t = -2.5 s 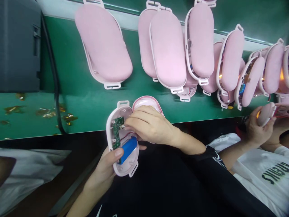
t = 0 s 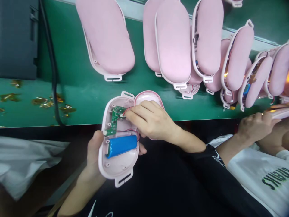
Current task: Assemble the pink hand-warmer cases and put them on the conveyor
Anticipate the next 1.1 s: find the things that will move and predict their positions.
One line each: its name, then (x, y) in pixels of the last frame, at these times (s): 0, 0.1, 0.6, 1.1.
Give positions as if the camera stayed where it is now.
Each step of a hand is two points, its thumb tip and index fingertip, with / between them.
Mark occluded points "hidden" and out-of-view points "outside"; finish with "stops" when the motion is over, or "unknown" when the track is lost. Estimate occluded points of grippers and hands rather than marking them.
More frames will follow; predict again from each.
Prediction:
left hand: (97, 128)/(137, 134) (96, 128)/(137, 133) (98, 131)/(137, 139) (106, 117)/(140, 133)
right hand: (131, 120)/(126, 114) (131, 121)/(126, 113) (136, 112)/(136, 117) (137, 108)/(136, 113)

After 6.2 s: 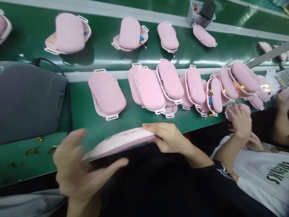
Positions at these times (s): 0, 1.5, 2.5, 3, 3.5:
pink hand-warmer case: (122, 142) (130, 135) (206, 39) stops
pink hand-warmer case: (168, 36) hidden (182, 33) (168, 37) (118, 154)
left hand: (130, 153)/(102, 132) (118, 146)/(120, 141) unknown
right hand: (151, 137)/(140, 129) (139, 141)/(138, 134) (182, 40)/(187, 35) (172, 58)/(164, 31) (131, 190)/(112, 140)

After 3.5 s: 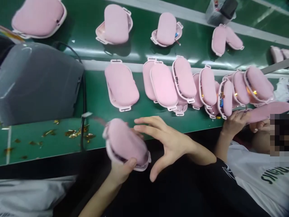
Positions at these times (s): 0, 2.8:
pink hand-warmer case: (127, 145) (133, 151)
left hand: (130, 155)/(130, 131) (134, 141)/(138, 136)
right hand: (145, 178)/(129, 131) (138, 136)/(136, 140)

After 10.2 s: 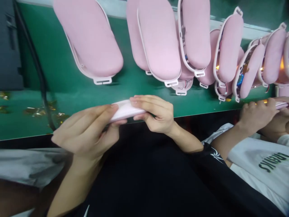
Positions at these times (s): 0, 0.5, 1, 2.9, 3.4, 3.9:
pink hand-warmer case: (126, 110) (128, 118) (121, 121) outside stops
pink hand-warmer case: hidden outside outside outside (228, 41) (150, 135)
left hand: (122, 118)/(121, 108) (124, 132)/(122, 108) (114, 146)/(106, 126) unknown
right hand: (134, 116)/(129, 107) (142, 125)/(140, 104) (137, 121)/(135, 106) outside unknown

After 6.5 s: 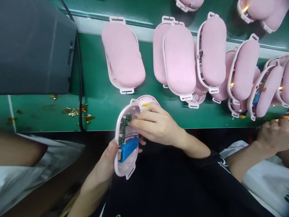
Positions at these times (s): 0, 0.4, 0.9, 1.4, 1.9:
pink hand-warmer case: (129, 139) (130, 139) (122, 141) (129, 140) (129, 141)
left hand: (114, 138)/(139, 134) (122, 136)/(139, 131) (112, 136)/(139, 136) (114, 136)/(135, 135) (121, 137)/(135, 136)
right hand: (133, 124)/(131, 125) (137, 123)/(136, 124) (132, 124)/(127, 127) (131, 124)/(133, 124) (137, 121)/(137, 124)

